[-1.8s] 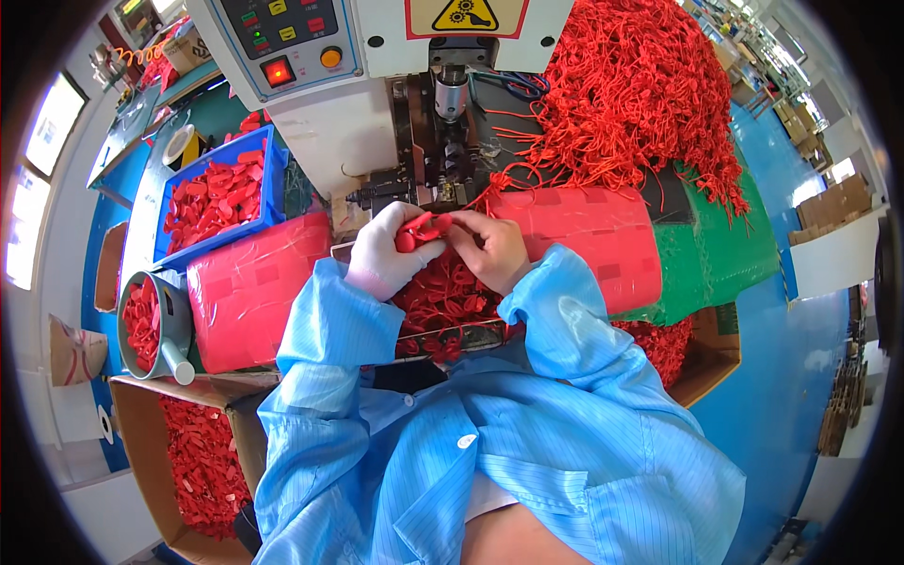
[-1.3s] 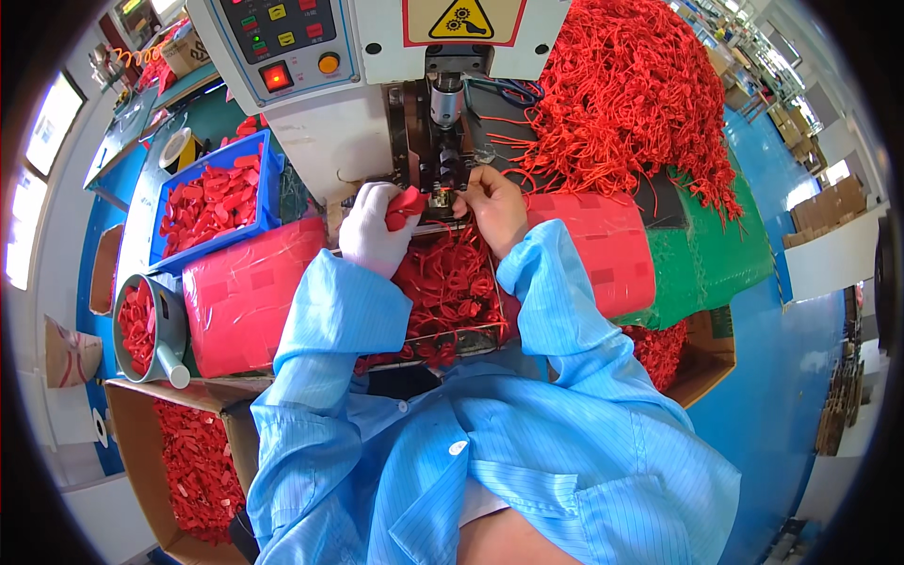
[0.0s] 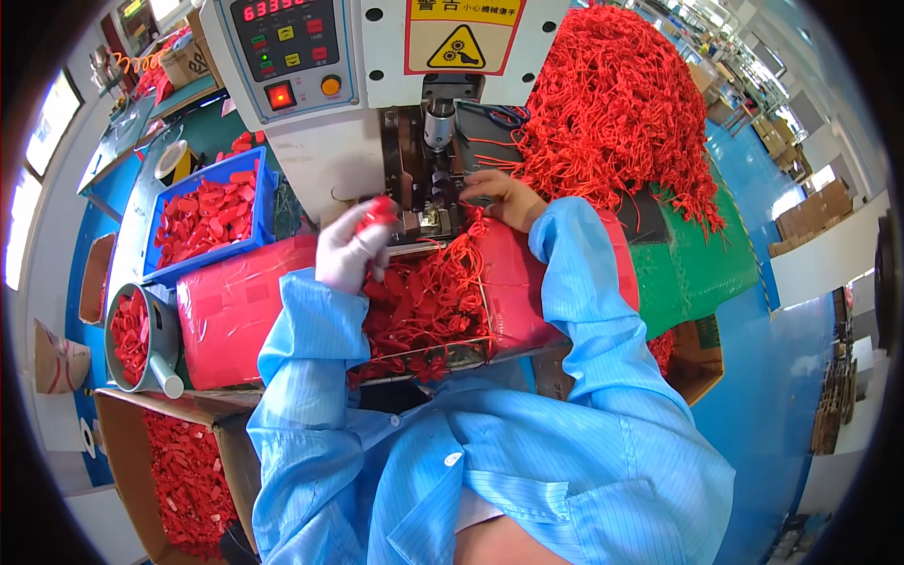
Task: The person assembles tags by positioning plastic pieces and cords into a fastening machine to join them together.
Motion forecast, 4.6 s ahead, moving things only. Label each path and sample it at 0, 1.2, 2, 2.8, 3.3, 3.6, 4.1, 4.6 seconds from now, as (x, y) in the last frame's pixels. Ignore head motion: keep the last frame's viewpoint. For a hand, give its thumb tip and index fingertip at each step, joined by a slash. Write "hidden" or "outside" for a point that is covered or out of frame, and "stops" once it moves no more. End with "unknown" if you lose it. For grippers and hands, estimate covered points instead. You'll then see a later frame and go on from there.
red plastic tag: (379, 213) (427, 278) (462, 258) (389, 267) (345, 272) (354, 281) (403, 233) (423, 248)
red cord: hidden hidden hidden hidden (497, 199) (496, 197) (508, 187) (462, 242)
left hand: (368, 216)/(371, 197) (434, 295)/(437, 282) (476, 272)/(474, 254) (405, 275)/(404, 262) (354, 277)/(357, 261) (355, 290)/(358, 273) (393, 234)/(390, 216) (417, 270)/(415, 254)
right hand: (493, 202)/(472, 186) (526, 179)/(521, 185) (506, 239)/(501, 224) (546, 189)/(551, 160) (521, 198)/(520, 192) (515, 205)/(518, 202) (527, 188)/(528, 179) (477, 224)/(475, 217)

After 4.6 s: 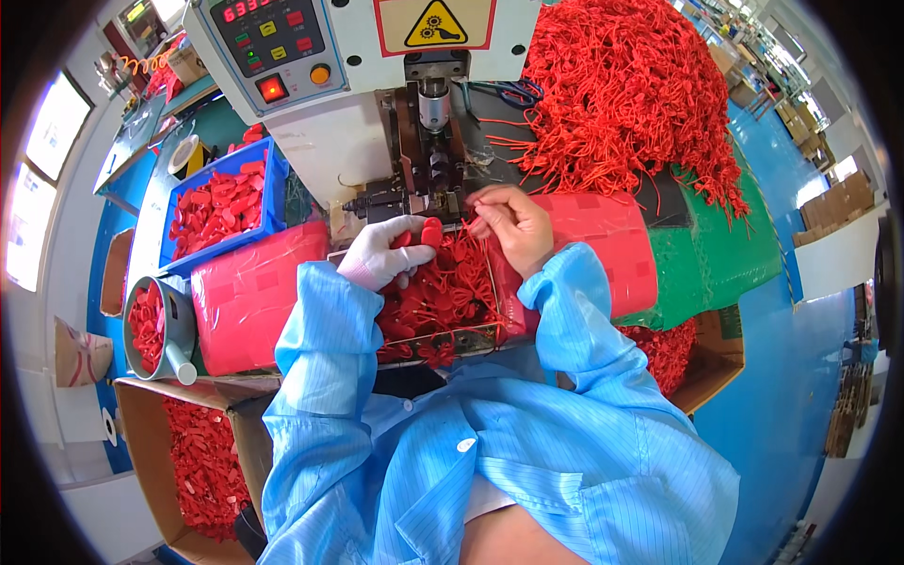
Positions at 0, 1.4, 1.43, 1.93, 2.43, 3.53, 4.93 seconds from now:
red cord: (470, 226) (445, 231) (445, 231) (442, 231) (444, 229) (491, 273) (446, 227)
right hand: (486, 208)/(484, 201) (457, 235)/(449, 227) (457, 234)/(449, 227) (453, 239)/(446, 233) (456, 239)/(448, 230) (506, 281)/(492, 276) (453, 228)/(441, 219)

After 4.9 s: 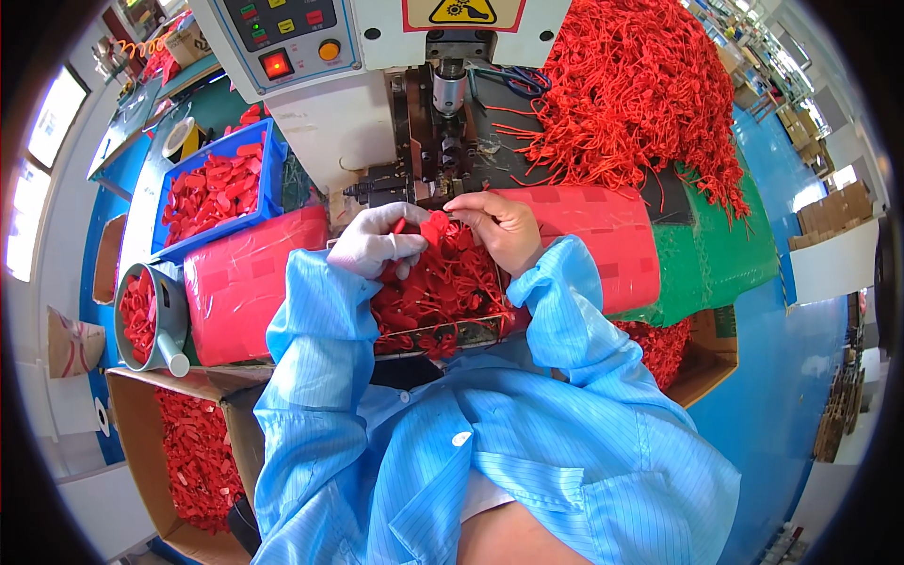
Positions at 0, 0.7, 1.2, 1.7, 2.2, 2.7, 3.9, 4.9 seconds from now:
red plastic tag: (435, 229) (431, 223) (419, 193) (414, 187) hidden hidden hidden hidden
red cord: (452, 216) (459, 201) (455, 182) (447, 180) hidden hidden hidden hidden
red plastic tag: hidden hidden hidden hidden (337, 214) (367, 204) (436, 214) (434, 212)
red cord: hidden hidden hidden hidden hidden (535, 134) (456, 210) (475, 192)
left hand: (416, 245)/(430, 227) (434, 243)/(433, 220) (423, 209)/(411, 184) (414, 207)/(402, 187) (336, 185)/(356, 171) (350, 179)/(367, 169) (427, 223)/(426, 214) (429, 237)/(419, 228)
right hand: (459, 217)/(448, 208) (458, 212)/(456, 208) (464, 181)/(469, 184) (458, 185)/(471, 191) (468, 226)/(464, 227) (546, 137)/(547, 131) (455, 212)/(452, 215) (452, 219)/(450, 218)

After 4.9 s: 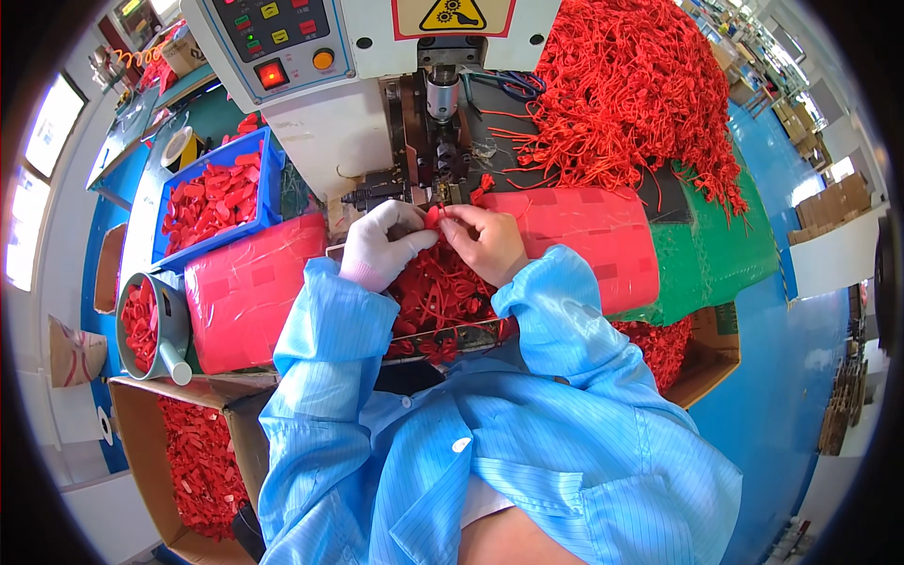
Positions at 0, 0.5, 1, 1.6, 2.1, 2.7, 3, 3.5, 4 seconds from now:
red plastic tag: (432, 218) (420, 195) (414, 191) hidden hidden hidden hidden hidden hidden
red cord: (472, 196) (451, 189) (446, 187) hidden hidden hidden hidden hidden hidden
red plastic tag: hidden hidden hidden (329, 205) (378, 187) (441, 217) (436, 214) (431, 218) (442, 218)
red cord: hidden hidden hidden hidden (588, 104) (483, 186) (471, 196) (468, 200) (472, 189)
left hand: (427, 242)/(418, 233) (421, 218)/(410, 211) (413, 213)/(402, 206) (320, 190)/(318, 177) (382, 196)/(377, 173) (430, 239)/(430, 219) (425, 236)/(421, 224) (426, 244)/(417, 228) (431, 237)/(425, 229)
right hand: (450, 224)/(448, 223) (463, 192)/(463, 196) (460, 188)/(467, 197) (516, 170)/(513, 161) (592, 82)/(587, 80) (463, 210)/(455, 205) (461, 221)/(457, 223) (458, 227)/(458, 230) (468, 209)/(466, 209)

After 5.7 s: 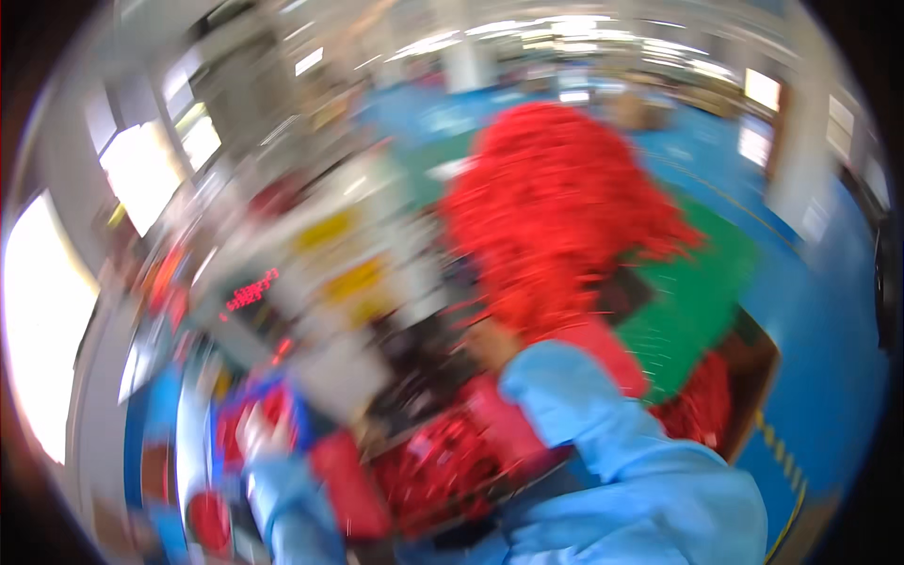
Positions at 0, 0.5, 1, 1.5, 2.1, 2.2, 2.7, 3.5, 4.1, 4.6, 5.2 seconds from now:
left hand: (292, 411)/(274, 405) (282, 427)/(275, 416) (243, 423)/(251, 419) (430, 413)/(428, 413) (437, 427)/(430, 408) (432, 424)/(425, 404) (430, 424)/(426, 409) (437, 424)/(428, 410) (433, 426)/(431, 415) (432, 427)/(428, 414) (436, 430)/(426, 409)
right hand: (498, 328)/(495, 327) (490, 347)/(484, 336) (491, 335)/(485, 332) (460, 402)/(446, 389) (456, 417)/(443, 406) (456, 418)/(440, 408) (474, 388)/(454, 381) (443, 423)/(433, 417) (448, 410)/(444, 412) (446, 423)/(451, 426) (445, 416)/(448, 416)

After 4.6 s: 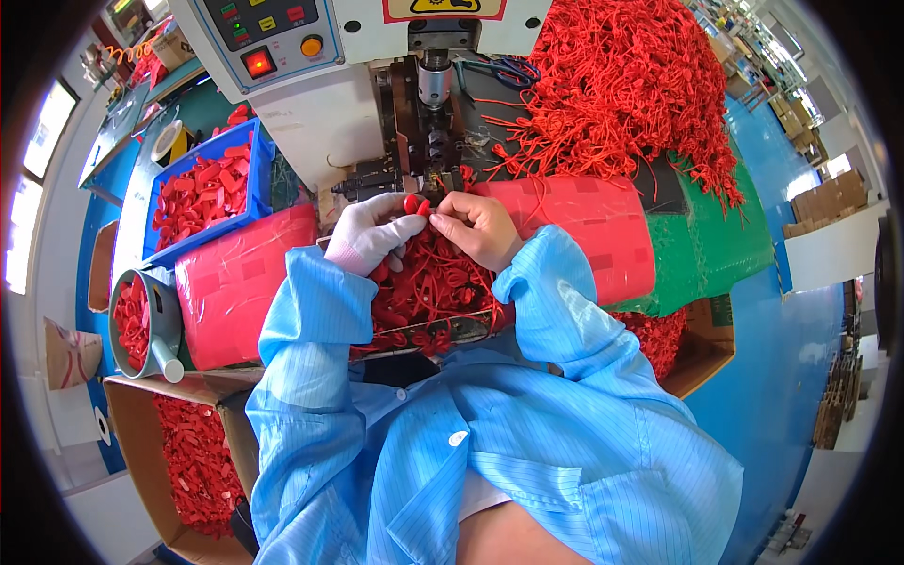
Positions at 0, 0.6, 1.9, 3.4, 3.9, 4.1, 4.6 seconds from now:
red plastic tag: (417, 206) (417, 205) (404, 181) hidden hidden hidden hidden
red cord: (452, 198) (451, 194) (438, 177) hidden hidden hidden hidden
red plastic tag: hidden hidden hidden (408, 190) (413, 218) (412, 218) (427, 206)
left hand: (416, 221)/(414, 205) (419, 227)/(415, 196) (391, 196)/(382, 174) (398, 204)/(409, 206) (393, 204)/(411, 224) (391, 203)/(408, 224) (420, 220)/(414, 196)
right hand: (435, 222)/(439, 228) (437, 213)/(439, 214) (447, 178)/(453, 183) (440, 209)/(430, 207) (441, 208)/(426, 198) (438, 212)/(422, 199) (452, 197)/(451, 195)

